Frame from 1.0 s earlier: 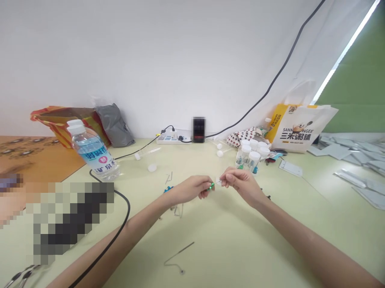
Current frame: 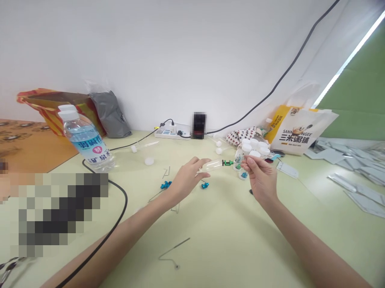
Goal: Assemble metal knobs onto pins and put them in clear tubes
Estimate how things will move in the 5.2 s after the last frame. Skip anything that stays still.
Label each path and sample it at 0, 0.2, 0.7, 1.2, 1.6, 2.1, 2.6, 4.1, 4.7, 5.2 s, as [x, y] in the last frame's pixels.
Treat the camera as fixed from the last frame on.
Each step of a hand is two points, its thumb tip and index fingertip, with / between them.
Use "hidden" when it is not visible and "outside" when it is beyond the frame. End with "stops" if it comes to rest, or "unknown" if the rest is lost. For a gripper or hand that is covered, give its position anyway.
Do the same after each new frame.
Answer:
clear tube with white end cap: [211, 166] [201, 177] [195, 185] [196, 191] [192, 191] [187, 165] [175, 166] [177, 167] [177, 169] [175, 171]
metal pin with green knob: [229, 163] [214, 178] [196, 185] [191, 189] [185, 188] [175, 176] [173, 180] [180, 175] [175, 181] [173, 182]
bent metal pin with ring end: [173, 249] [173, 249] [173, 249] [173, 249] [173, 249] [173, 249] [178, 240] [179, 236] stops
white tube cap: [219, 150] [219, 150] [219, 150] [219, 150] [219, 150] [219, 150] [219, 150] hidden [201, 154] [201, 154]
left hand: [208, 173]/[213, 163] [203, 184]/[205, 173] [193, 188]/[195, 180] [196, 196]/[198, 182] [195, 197]/[197, 178] [187, 176]/[187, 165] [178, 167]/[178, 157] [176, 166]/[180, 163] [175, 168]/[186, 163] [169, 165]/[185, 166]
right hand: [248, 160]/[247, 157] [233, 172]/[231, 168] [223, 191]/[212, 184] [224, 196]/[213, 192] [221, 206]/[205, 193] [219, 202]/[215, 188] [193, 228]/[192, 231] unknown

